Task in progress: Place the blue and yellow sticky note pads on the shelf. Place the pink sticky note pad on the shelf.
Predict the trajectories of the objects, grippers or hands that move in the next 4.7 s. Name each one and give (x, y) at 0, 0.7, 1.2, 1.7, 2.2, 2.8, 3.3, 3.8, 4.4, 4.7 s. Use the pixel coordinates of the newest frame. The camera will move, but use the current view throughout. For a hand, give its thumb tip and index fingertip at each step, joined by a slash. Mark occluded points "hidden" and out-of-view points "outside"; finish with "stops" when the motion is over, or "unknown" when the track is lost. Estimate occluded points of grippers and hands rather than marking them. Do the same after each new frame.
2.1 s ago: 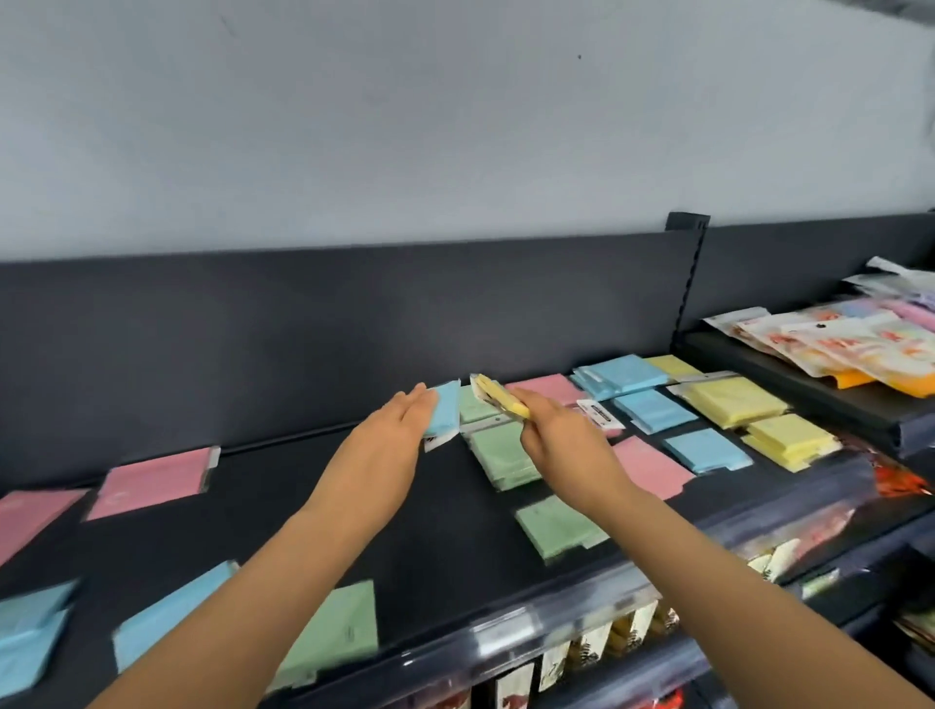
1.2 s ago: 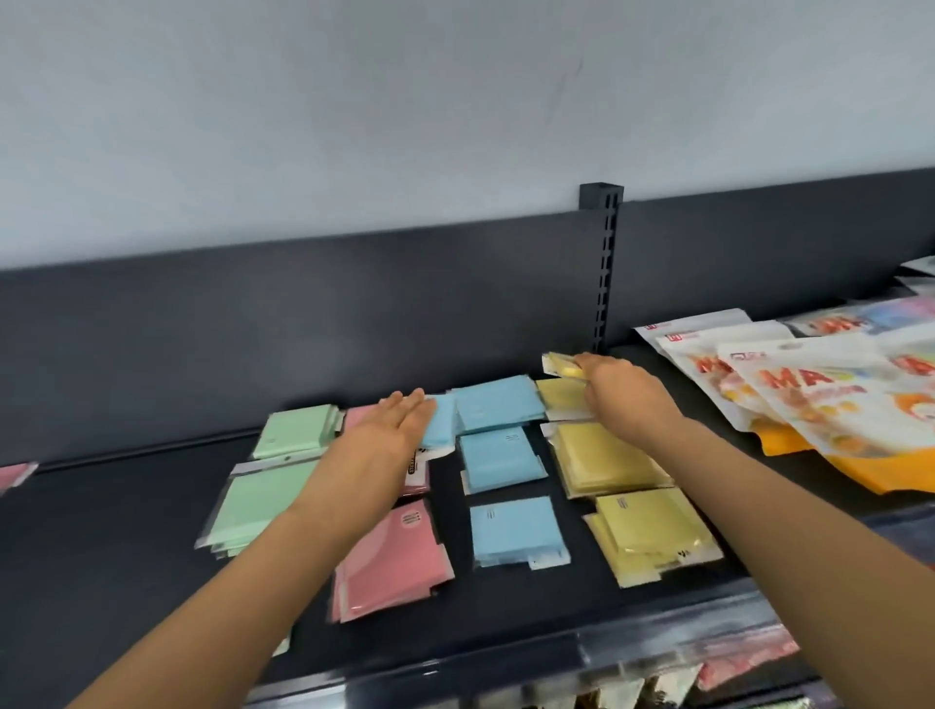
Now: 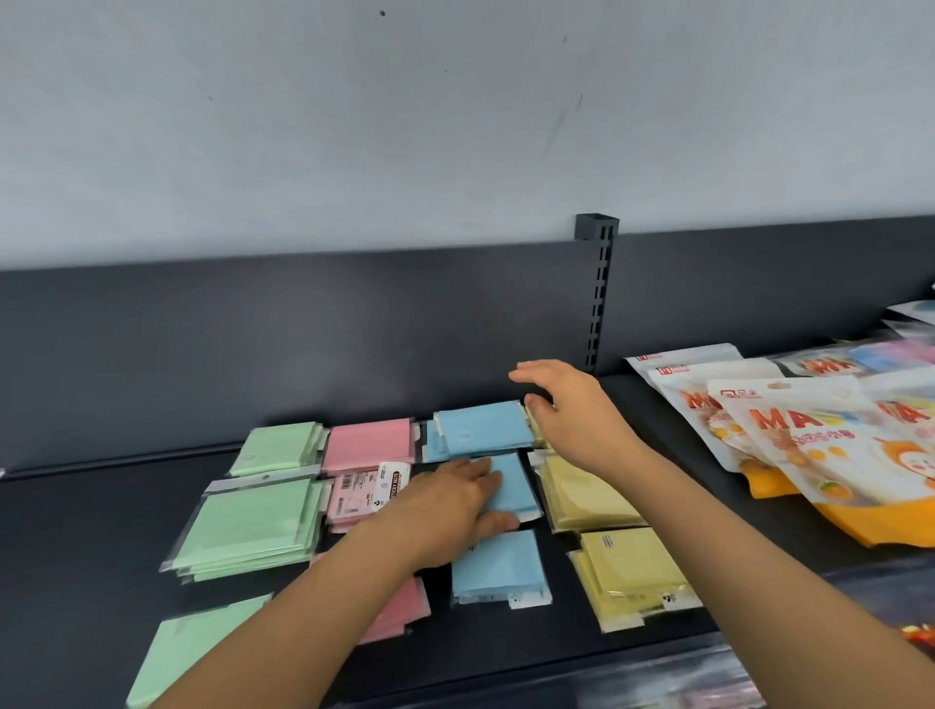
pink sticky note pad: outside outside outside outside outside outside outside outside (37, 437) (150, 418)
pink sticky note pad: outside outside outside outside outside outside outside (44, 475) (129, 460) (255, 421)
left hand: (514, 514)/(500, 467) (149, 520)/(173, 488) outside outside outside outside outside outside outside (51, 445)/(91, 425)
right hand: (531, 390)/(508, 367) (222, 445)/(202, 421) outside outside outside outside outside (44, 509)/(59, 506) (175, 489)/(172, 496) (307, 437)/(312, 428)

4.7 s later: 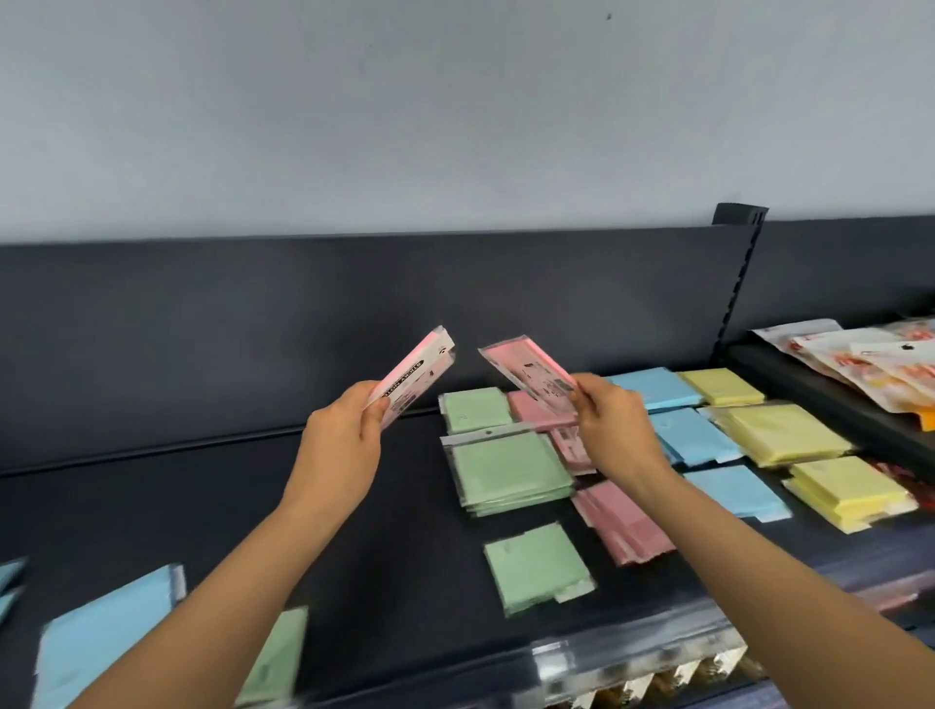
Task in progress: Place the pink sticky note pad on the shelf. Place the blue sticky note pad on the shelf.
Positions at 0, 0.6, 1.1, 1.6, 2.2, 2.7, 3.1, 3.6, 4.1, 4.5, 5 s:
pink sticky note pad: (413, 376) (498, 356) (566, 361) (570, 398) stops
pink sticky note pad: (532, 374) (572, 398) (589, 396) hidden hidden hidden hidden hidden hidden hidden hidden
pair of blue sticky note pads: (9, 588) (9, 588) (9, 588) (9, 588) (9, 588) (9, 588) (9, 588) outside outside outside (212, 490)
blue sticky note pad: (102, 632) (102, 632) (102, 632) (102, 632) (102, 632) (102, 632) (102, 632) (90, 633) (77, 614) (110, 567) (301, 517)
left hand: (376, 394)/(387, 380) (487, 370)/(484, 359) (551, 366)/(555, 360) (575, 403)/(561, 406) (456, 453)/(442, 436) (255, 545)/(257, 514) outside outside outside outside (176, 514)/(203, 458)
right hand: (576, 388)/(562, 383) (602, 401)/(579, 404) (629, 343)/(611, 342) (696, 328)/(673, 318) (542, 417)/(518, 393) (372, 495)/(351, 455) (49, 698)/(91, 564) (44, 692)/(108, 591) (72, 631)/(108, 588) (118, 580)/(112, 550) (308, 535)/(293, 498)

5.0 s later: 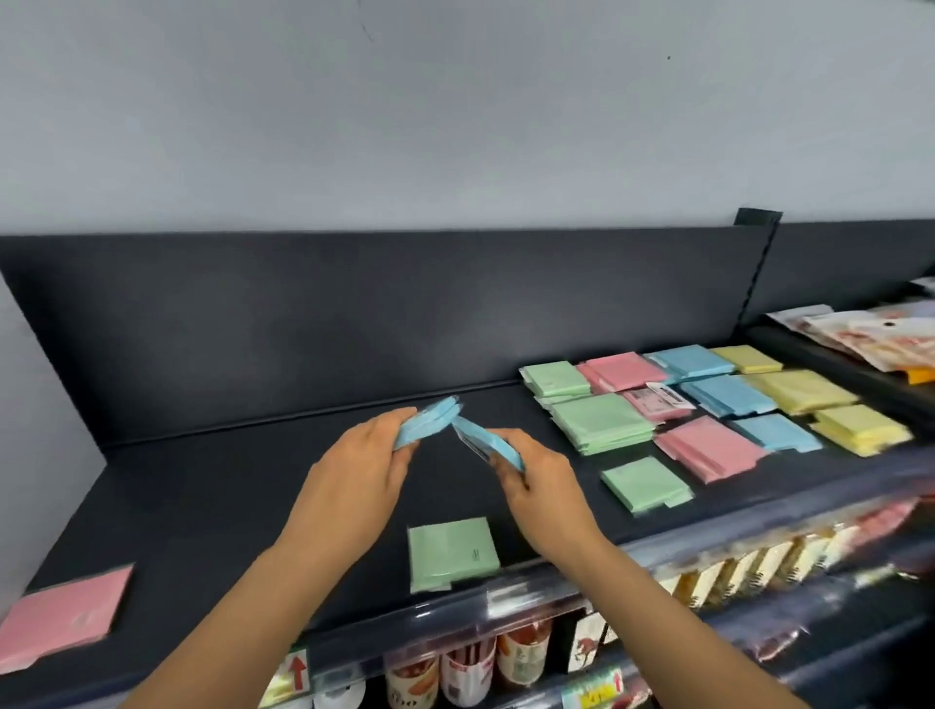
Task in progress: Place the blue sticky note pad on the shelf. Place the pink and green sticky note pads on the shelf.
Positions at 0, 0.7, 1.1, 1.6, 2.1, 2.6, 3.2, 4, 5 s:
pair of blue sticky note pads: (427, 421) (684, 377) (742, 376) (798, 390) (786, 419) stops
blue sticky note pad: (488, 443) (703, 388) (713, 395) (720, 391) stops
pink sticky note pad: (63, 615) (63, 615) (63, 615) (63, 615) (63, 615) (63, 615) (63, 615) hidden (215, 555)
green sticky note pad: (451, 553) (451, 553) (451, 553) (451, 553) (451, 553) (451, 553) (451, 553) (405, 537) (333, 525)
left hand: (416, 434)/(417, 397) (676, 382)/(666, 357) (728, 389)/(723, 360) (765, 428)/(775, 387) (806, 439)/(762, 399) (816, 420)/(752, 402) (608, 448)/(588, 445) (199, 588)/(164, 512) (209, 584)/(217, 503)
right hand: (496, 455)/(477, 430) (744, 397)/(713, 368) (766, 395)/(718, 375) (807, 372)/(785, 365) (781, 404)/(760, 395) (775, 395)/(759, 385) (627, 424)/(603, 407) (370, 555)/(369, 485) (331, 546)/(326, 485)

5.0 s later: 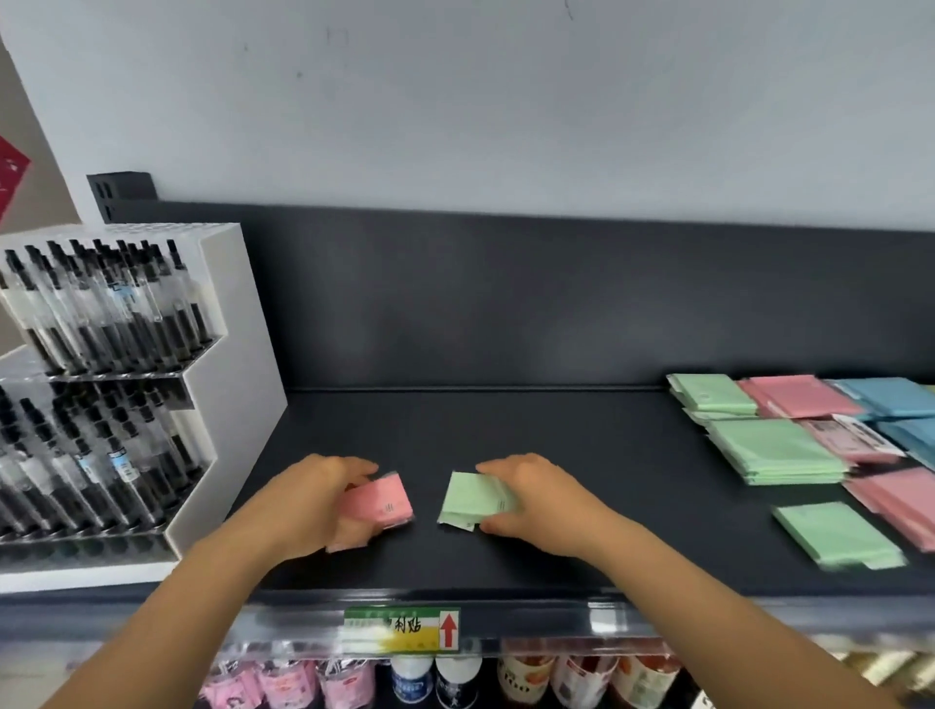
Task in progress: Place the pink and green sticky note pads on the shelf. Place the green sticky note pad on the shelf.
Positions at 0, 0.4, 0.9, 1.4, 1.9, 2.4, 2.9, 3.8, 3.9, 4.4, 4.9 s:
pink sticky note pad: (375, 503) (506, 459) (693, 444) (859, 460) outside (872, 441) (852, 440) stops
green sticky note pad: (476, 500) (573, 459) (783, 467) (830, 528) (852, 531) (852, 531) (852, 531) hidden hidden hidden hidden
small stack of green sticky note pads: (839, 534) (839, 534) (839, 534) (839, 534) (839, 534) (839, 534) (839, 534) (819, 530) (818, 520) (793, 506) (773, 504)
left hand: (374, 528)/(380, 457) (503, 484)/(504, 440) (672, 467)/(656, 422) (852, 483)/(804, 423) outside/(901, 393) (898, 454)/(858, 421) (878, 435)/(852, 403) (866, 548)/(825, 470) (855, 538)/(826, 444) (839, 513)/(799, 468) (820, 511)/(793, 476)
right hand: (479, 520)/(474, 460) (578, 478)/(580, 420) (808, 494)/(797, 426) (898, 547)/(841, 480) outside outside outside (863, 546)/(830, 451) (858, 534)/(840, 441) (860, 523)/(829, 454) (850, 513)/(824, 469)

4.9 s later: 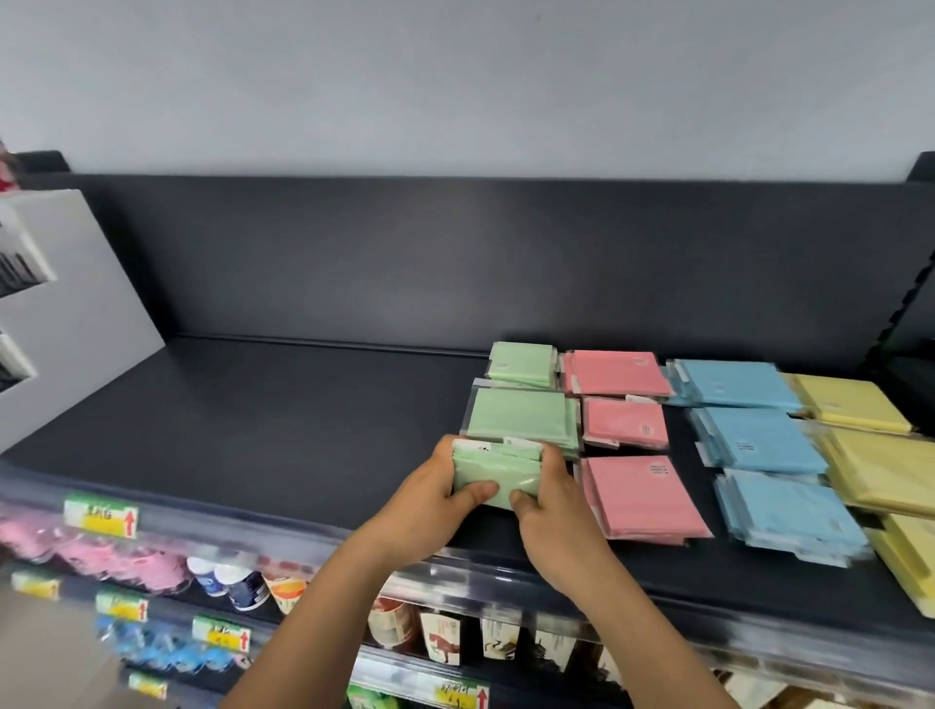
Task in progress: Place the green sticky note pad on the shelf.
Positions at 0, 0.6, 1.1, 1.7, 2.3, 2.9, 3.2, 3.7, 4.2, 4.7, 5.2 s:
small stack of green sticky note pads: (497, 472) (346, 456) (153, 428) (133, 440) (126, 439) stops
stack of green sticky note pads: (522, 364) (522, 364) (522, 364) (522, 364) (522, 364) (522, 364) (522, 364) (522, 364) (529, 358) (519, 360) (388, 357)
left hand: (491, 479)/(486, 443) (320, 454)/(326, 412) (121, 416)/(133, 410) (92, 410)/(108, 398) (67, 464)/(119, 402) (263, 415)/(295, 369) (438, 407)/(446, 375) (499, 353)/(485, 370) (527, 352)/(517, 347) (508, 362)/(508, 349) (368, 363)/(375, 331)
right hand: (514, 484)/(517, 439) (345, 473)/(379, 412) (128, 438)/(159, 423) (93, 438)/(170, 416) (108, 471)/(148, 425) (318, 399)/(369, 365) (508, 405)/(552, 374) (537, 359)/(544, 360) (538, 357)/(542, 359) (517, 345)/(534, 336) (393, 343)/(402, 324)

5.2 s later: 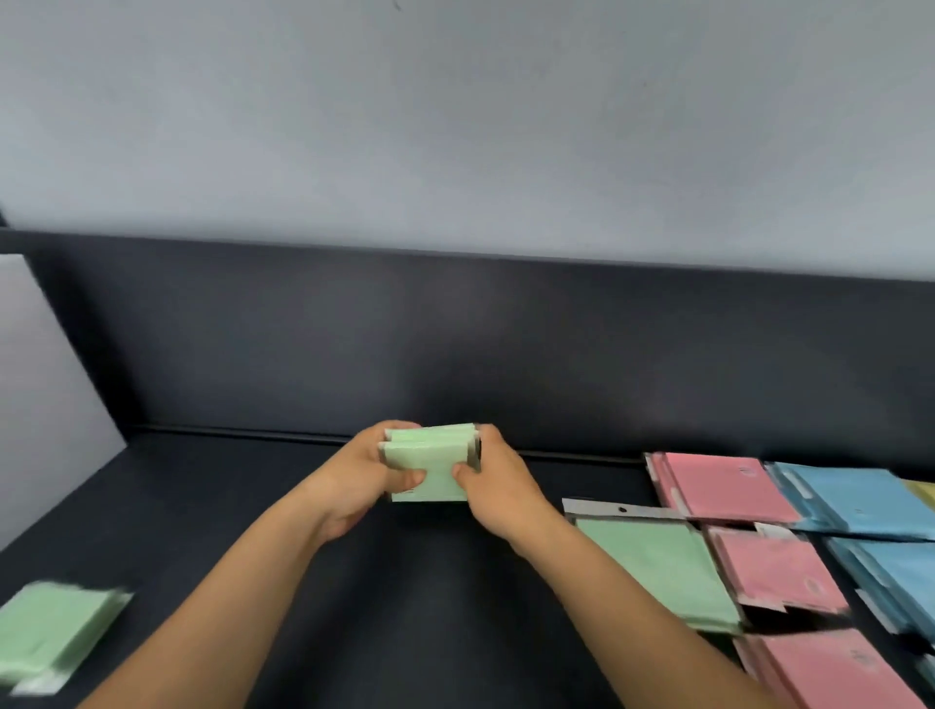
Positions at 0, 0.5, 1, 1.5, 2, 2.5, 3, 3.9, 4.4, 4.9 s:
stack of green sticky note pads: (431, 462) (409, 479) (237, 458) (165, 523) (158, 531) stops
stack of large green sticky note pads: (657, 567) (657, 567) (657, 567) (657, 567) (657, 567) (657, 567) (644, 572) (643, 586) (441, 542) (441, 520)
left hand: (424, 486)/(429, 441) (396, 512)/(403, 461) (192, 466)/(201, 424) (114, 528)/(136, 515) (125, 489)/(114, 451) (470, 533)/(455, 465) (626, 570)/(586, 519) (622, 612)/(596, 511) (424, 578)/(431, 483) (390, 551)/(392, 494)
right hand: (458, 459)/(461, 430) (429, 493)/(431, 456) (238, 473)/(237, 459) (154, 529)/(198, 501) (143, 516)/(228, 489) (544, 520)/(542, 470) (651, 596)/(623, 491) (651, 627)/(598, 522) (438, 566)/(421, 477) (458, 542)/(460, 508)

